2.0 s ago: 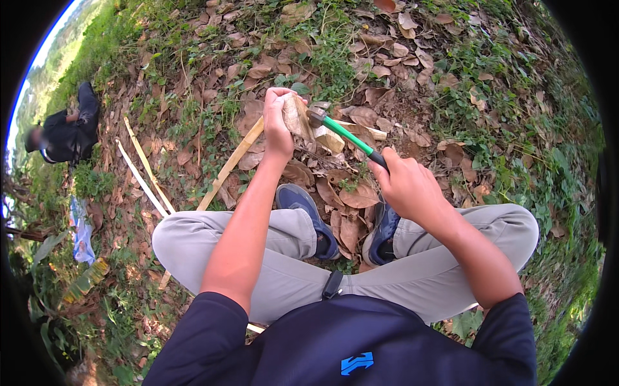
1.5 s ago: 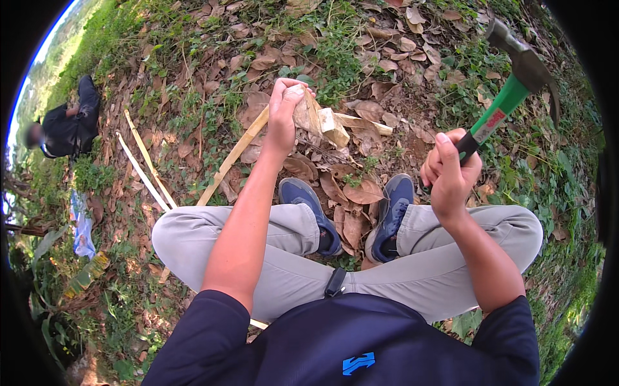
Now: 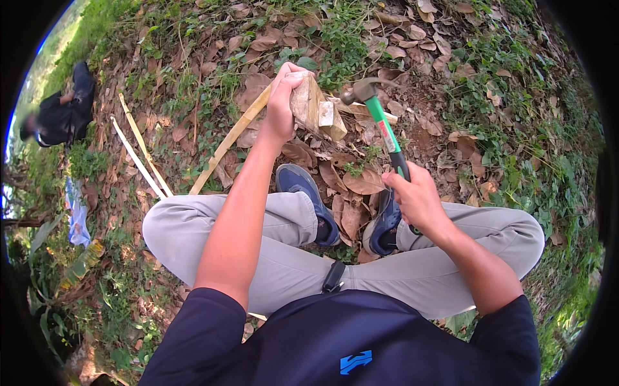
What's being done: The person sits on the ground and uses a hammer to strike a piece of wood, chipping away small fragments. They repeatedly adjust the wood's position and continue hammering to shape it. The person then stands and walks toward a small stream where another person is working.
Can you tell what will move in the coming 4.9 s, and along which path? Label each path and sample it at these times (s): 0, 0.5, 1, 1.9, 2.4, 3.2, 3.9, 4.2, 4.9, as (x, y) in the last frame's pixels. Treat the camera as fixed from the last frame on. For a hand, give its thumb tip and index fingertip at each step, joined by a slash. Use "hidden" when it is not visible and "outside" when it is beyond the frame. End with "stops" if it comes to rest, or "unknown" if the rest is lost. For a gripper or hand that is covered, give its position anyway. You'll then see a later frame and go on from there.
green-handled claw hammer: (385, 130) (415, 112) (431, 108) (370, 122) (392, 109) (399, 109) (368, 123) (376, 122) (388, 121)
left hand: (298, 73)/(310, 75) (313, 81)/(324, 81) (287, 71)/(300, 67) (265, 68)/(280, 68) (260, 69)/(274, 69) (267, 68)/(279, 68) (273, 66)/(283, 66) stops
right hand: (388, 176)/(398, 187) (399, 158)/(406, 168) (412, 145)/(421, 155) (374, 161)/(383, 169) (382, 151)/(391, 160) (382, 153)/(392, 159) (377, 162)/(386, 161) (380, 157)/(388, 158) (380, 157)/(388, 158)

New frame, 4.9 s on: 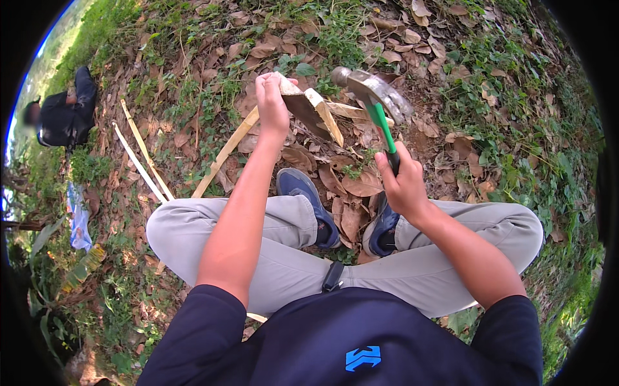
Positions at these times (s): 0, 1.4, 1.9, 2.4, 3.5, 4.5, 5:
green-handled claw hammer: (382, 124) (376, 114) (360, 126) (381, 122) (379, 128) (406, 99) (419, 83)
left hand: (270, 75)/(278, 73) (277, 81)/(289, 77) (264, 84)/(275, 79) (276, 82)/(287, 77) (290, 82)/(302, 78) (302, 85)/(308, 79) (297, 71)/(299, 69)
right hand: (375, 159)/(383, 160) (386, 149)/(389, 156) (383, 156)/(387, 161) (384, 149)/(389, 157) (388, 154)/(395, 161) (401, 145)/(409, 152) (424, 129)/(433, 136)

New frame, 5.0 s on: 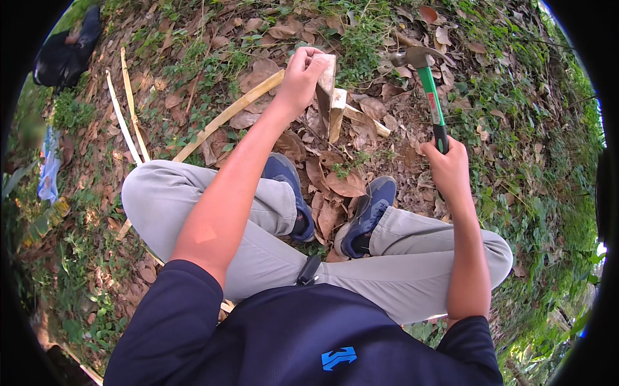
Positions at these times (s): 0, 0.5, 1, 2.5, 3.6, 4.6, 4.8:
green-handled claw hammer: (433, 104) (437, 123) (380, 119) (356, 130) (382, 127) (405, 103) (396, 108)
left hand: (323, 59)/(324, 57) (325, 54)/(339, 54) (317, 52)/(330, 52) (289, 40)/(320, 52) (310, 53)/(320, 54) (330, 62)/(338, 59) (328, 65)/(340, 61)
right hand: (427, 146)/(433, 154) (409, 155)/(413, 165) (391, 159)/(396, 162) (380, 169)/(388, 170) (386, 160)/(393, 168) (408, 138)/(409, 153) (413, 138)/(421, 151)

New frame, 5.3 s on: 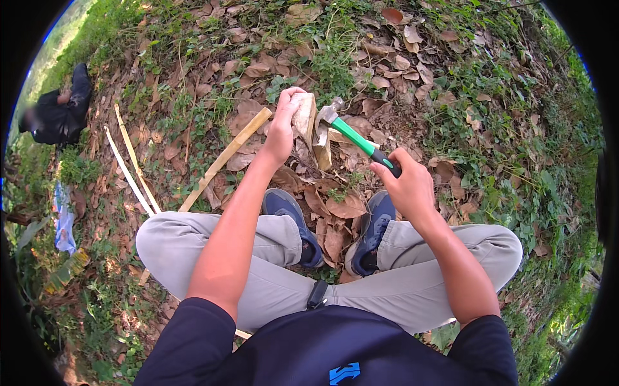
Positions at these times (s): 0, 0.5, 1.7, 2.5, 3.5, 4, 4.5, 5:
green-handled claw hammer: (355, 138) (373, 132) (360, 147) (388, 123) (378, 138) (351, 140) (376, 133) (362, 135)
joined wooden blocks: (309, 127) (323, 130) (313, 130) (314, 136) (315, 129) (307, 129) (313, 129) (302, 128)
left hand: (294, 102)/(306, 92) (311, 110)/(322, 99) (298, 103)/(311, 99) (298, 105)/(311, 98) (290, 100)/(302, 97) (281, 95)/(297, 93) (282, 95)/(298, 93) (270, 97)/(282, 94)
right hand: (376, 166)/(393, 168) (401, 157)/(418, 155) (383, 173)/(399, 167) (412, 153)/(424, 155) (389, 177)/(395, 190) (381, 163)/(392, 180) (383, 171)/(393, 185) (379, 156)/(384, 173)

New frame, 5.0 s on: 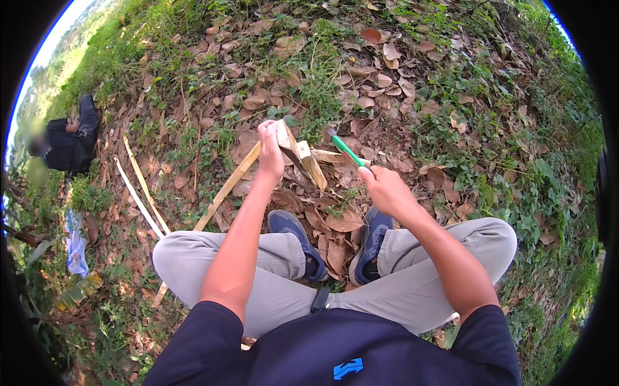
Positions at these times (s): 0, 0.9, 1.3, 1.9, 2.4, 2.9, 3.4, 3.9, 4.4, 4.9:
green-handled claw hammer: (349, 152) (362, 156) (367, 150) (405, 135) (397, 123) (395, 132) (380, 146) (376, 139) (363, 160) (348, 183)
joined wooden blocks: (297, 152) (307, 149) (299, 137) (286, 149) (293, 141) (282, 152) (286, 145) (290, 140) (272, 130) (271, 120)
left hand: (267, 126)/(277, 123) (323, 159)/(294, 113) (311, 140)/(264, 99) (217, 129)/(235, 121) (236, 134)/(259, 134) (269, 129)/(227, 134) (292, 137)/(249, 118) (303, 143)/(266, 114) (289, 130)/(245, 107) (290, 126)/(238, 105)
right hand: (365, 169)/(373, 184) (374, 170)/(384, 178) (378, 164)/(387, 172) (417, 150)/(426, 160) (409, 140)/(415, 158) (408, 148)/(416, 159) (395, 161)/(405, 170) (389, 156)/(400, 167) (376, 174)/(386, 186) (356, 191)/(369, 196)

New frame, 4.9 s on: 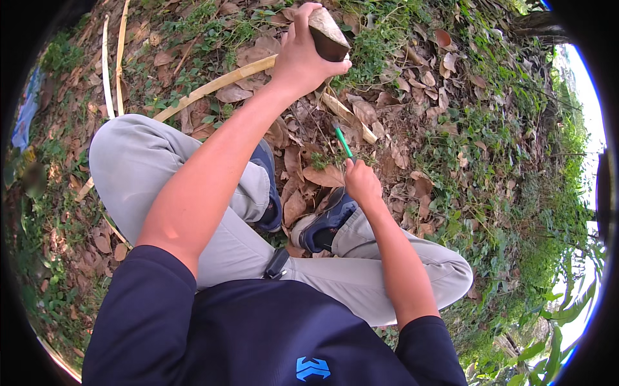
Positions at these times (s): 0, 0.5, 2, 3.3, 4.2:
green-handled claw hammer: (345, 146) (355, 135) (372, 123) (368, 133) (403, 129)
joined wooden blocks: (329, 39) (327, 36) (350, 53) (353, 57) (343, 57)
left hand: (344, 58)/(304, 2) (342, 58)/(305, 3) (358, 80)/(343, 21) (359, 83)/(346, 24) (353, 84)/(337, 23)
right hand: (351, 158)/(357, 169) (359, 151)/(364, 163) (371, 142)/(370, 153) (359, 150)/(361, 162) (389, 135)/(391, 145)

